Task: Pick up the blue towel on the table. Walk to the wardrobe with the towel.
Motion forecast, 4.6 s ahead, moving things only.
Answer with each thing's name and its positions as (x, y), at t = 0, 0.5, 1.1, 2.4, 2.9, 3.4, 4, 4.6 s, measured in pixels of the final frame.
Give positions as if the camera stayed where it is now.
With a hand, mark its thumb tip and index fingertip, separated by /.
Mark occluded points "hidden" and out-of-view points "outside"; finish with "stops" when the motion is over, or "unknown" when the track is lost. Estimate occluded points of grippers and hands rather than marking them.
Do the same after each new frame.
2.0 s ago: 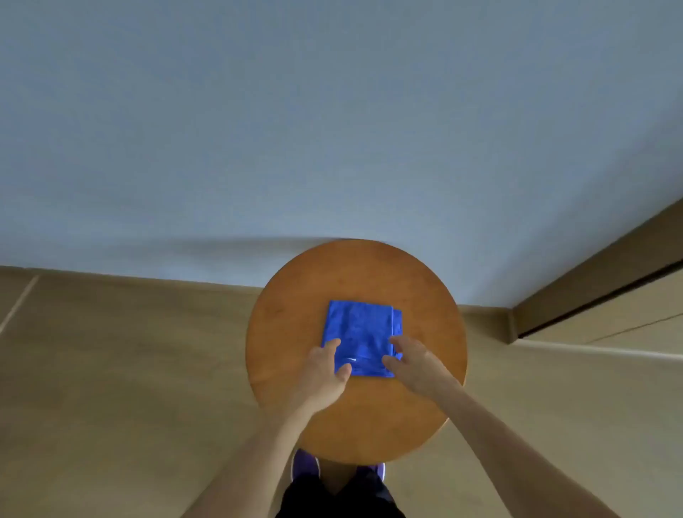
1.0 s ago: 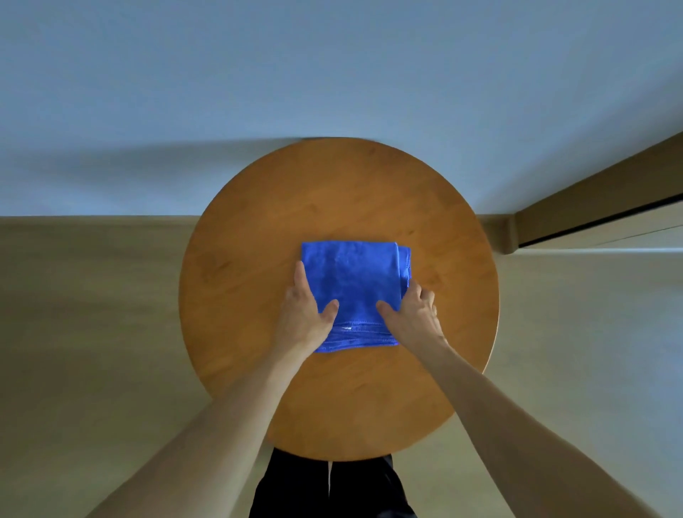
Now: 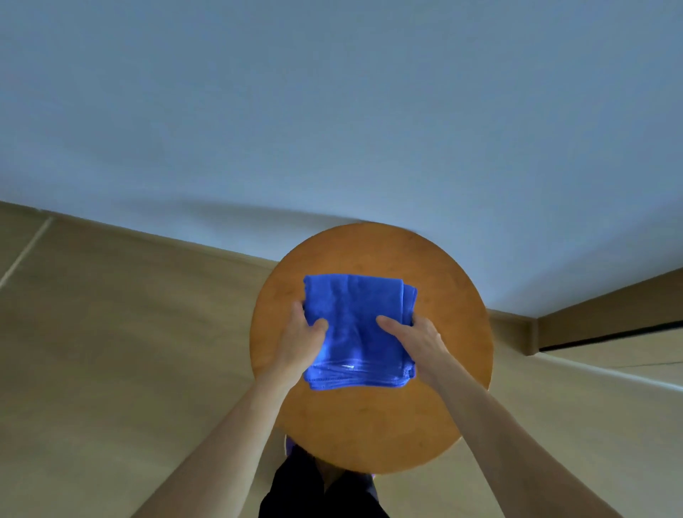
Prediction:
blue towel: (359, 331) (200, 337) outside outside outside outside outside outside
left hand: (320, 322)/(319, 311) (148, 331)/(138, 324) outside outside outside outside outside outside
right hand: (377, 319)/(385, 321) (204, 317)/(226, 306) outside outside outside outside outside outside

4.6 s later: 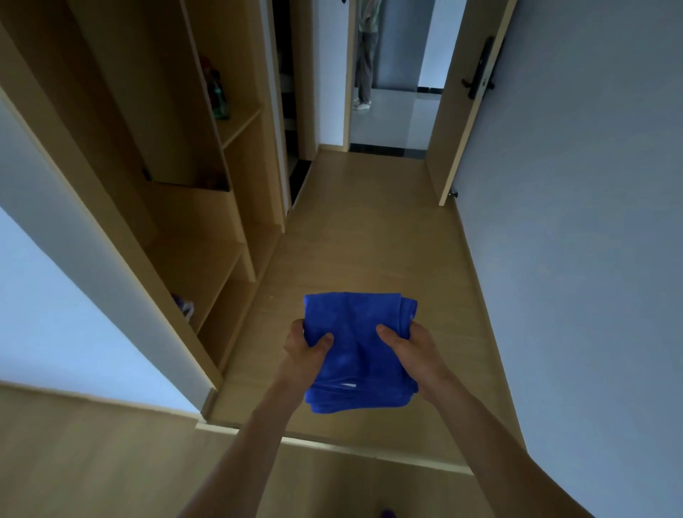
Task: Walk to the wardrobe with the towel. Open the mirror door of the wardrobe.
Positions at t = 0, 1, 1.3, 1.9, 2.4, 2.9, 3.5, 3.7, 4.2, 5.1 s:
blue towel: (359, 351) (346, 214) (324, 190) (283, 163) (273, 149) (244, 146) (219, 125) (220, 114) (216, 87) (233, 80)
framed mirror door: (155, 80) (155, 80) (155, 80) (155, 80) (155, 80) (155, 80) (155, 80) (155, 80) (119, 16) (139, 16)
left hand: (327, 331)/(315, 323) (322, 209)/(319, 204) (303, 185)/(298, 182) (263, 162)/(258, 158) (251, 146)/(245, 149) (228, 142)/(225, 146) (195, 102)/(170, 93) (197, 94)/(187, 84) (196, 55)/(188, 54) (212, 46)/(209, 49)
right hand: (380, 325)/(375, 326) (357, 199)/(356, 204) (335, 172)/(333, 177) (290, 148)/(289, 152) (273, 131)/(272, 132) (247, 129)/(243, 127) (222, 115)/(217, 116) (213, 94)/(207, 95) (201, 54)/(188, 52) (212, 51)/(208, 55)

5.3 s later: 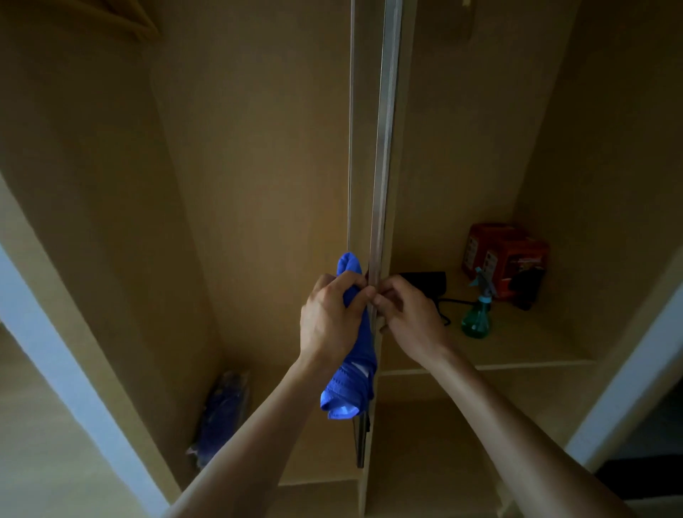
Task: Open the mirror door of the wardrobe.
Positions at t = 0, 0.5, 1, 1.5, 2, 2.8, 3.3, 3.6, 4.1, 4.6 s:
blue towel: (353, 348) (359, 382) (387, 409) (431, 409) (447, 384) (318, 355) (264, 368) (275, 341) (278, 326) (278, 319)
framed mirror door: (369, 192) (375, 211) (380, 224) (384, 222) (390, 219) (377, 206) (374, 198) (369, 195) stops
left hand: (368, 285)/(364, 285) (374, 311)/(371, 309) (397, 332)/(391, 326) (438, 328)/(433, 325) (449, 310)/(449, 303) (305, 289)/(301, 277) (264, 277)/(256, 280) (267, 266)/(257, 268) (267, 258)/(261, 257) (270, 254)/(266, 254)
right hand: (370, 289)/(370, 292) (379, 317)/(377, 317) (400, 337)/(396, 337) (435, 337)/(431, 335) (469, 314)/(468, 314) (479, 279)/(478, 297) (473, 273)/(464, 277) (472, 269)/(462, 273) (462, 261)/(455, 265) (460, 259)/(454, 261)

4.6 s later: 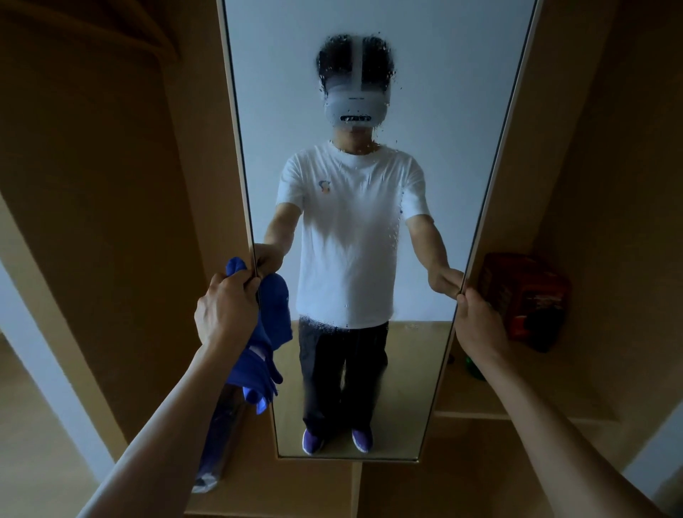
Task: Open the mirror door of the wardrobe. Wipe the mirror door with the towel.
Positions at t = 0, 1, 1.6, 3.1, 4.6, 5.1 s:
blue towel: (254, 346) (335, 365) (316, 383) (358, 243) outside outside
framed mirror door: (366, 216) (362, 208) (362, 208) (362, 208) (363, 192) (367, 193)
left hand: (251, 277)/(250, 276) (308, 307)/(319, 301) (285, 331)/(283, 314) (351, 195)/(330, 174) outside (224, 25)/outside
right hand: (459, 295)/(454, 296) (377, 335)/(355, 357) (340, 338)/(330, 334) (354, 176)/(351, 176) outside (267, 6)/outside

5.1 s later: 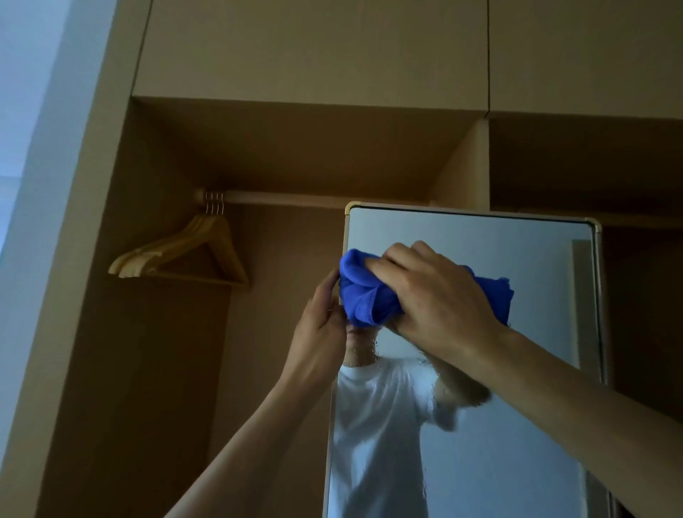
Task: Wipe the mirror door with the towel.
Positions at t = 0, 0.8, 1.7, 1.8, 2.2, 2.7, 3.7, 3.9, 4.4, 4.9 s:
blue towel: (411, 290) (410, 257) (448, 252) (453, 273) (495, 239) (514, 300) (576, 274) (593, 242) (604, 315) (598, 280)
framed mirror door: (467, 470) (470, 467) (477, 466) (475, 469) (480, 469) (478, 480) (477, 499) (477, 499) (476, 505) (469, 490)
left hand: (339, 307)/(347, 271) (345, 305)/(345, 269) (368, 311)/(339, 273) (366, 311)/(335, 275) (388, 301)/(339, 273) (387, 303)/(334, 276) (394, 304)/(337, 280) (393, 305)/(336, 280) (394, 305)/(338, 280) (391, 278)/(336, 257)
right hand: (385, 305)/(369, 272) (390, 264)/(373, 232) (424, 253)/(407, 223) (423, 279)/(408, 249) (474, 234)/(459, 205) (482, 305)/(465, 280) (551, 268)/(534, 232) (577, 230)/(563, 206) (584, 292)/(574, 273) (587, 245)/(613, 237)

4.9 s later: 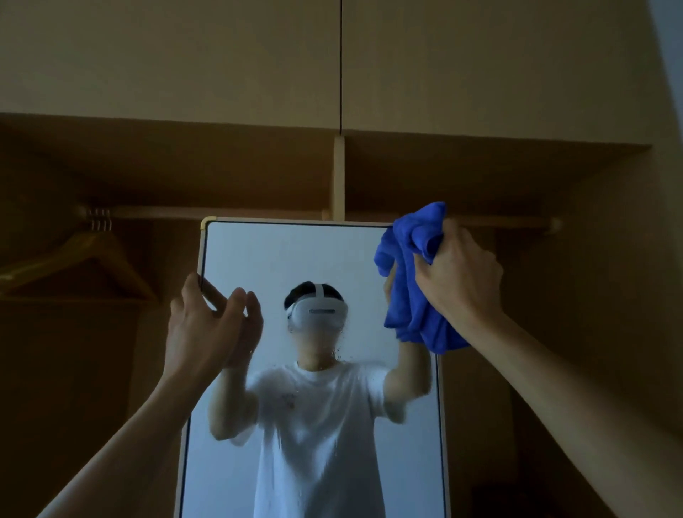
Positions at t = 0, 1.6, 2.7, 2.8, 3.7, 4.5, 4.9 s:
blue towel: (425, 278) (249, 276) (402, 278) (382, 280) (251, 303) (248, 349) (263, 316)
framed mirror door: (314, 481) (289, 480) (304, 496) (303, 497) outside outside outside
left hand: (242, 288)/(194, 270) (184, 285)/(194, 258) (209, 303)/(193, 280) (204, 305)/(194, 281) (160, 323)/(191, 300) (159, 335)/(196, 320) (173, 343)/(194, 322)
right hand: (413, 248)/(436, 240) (237, 245)/(261, 225) (402, 250)/(421, 236) (381, 254)/(395, 236) (232, 298)/(210, 273) (235, 351)/(219, 321) (241, 316)/(228, 289)

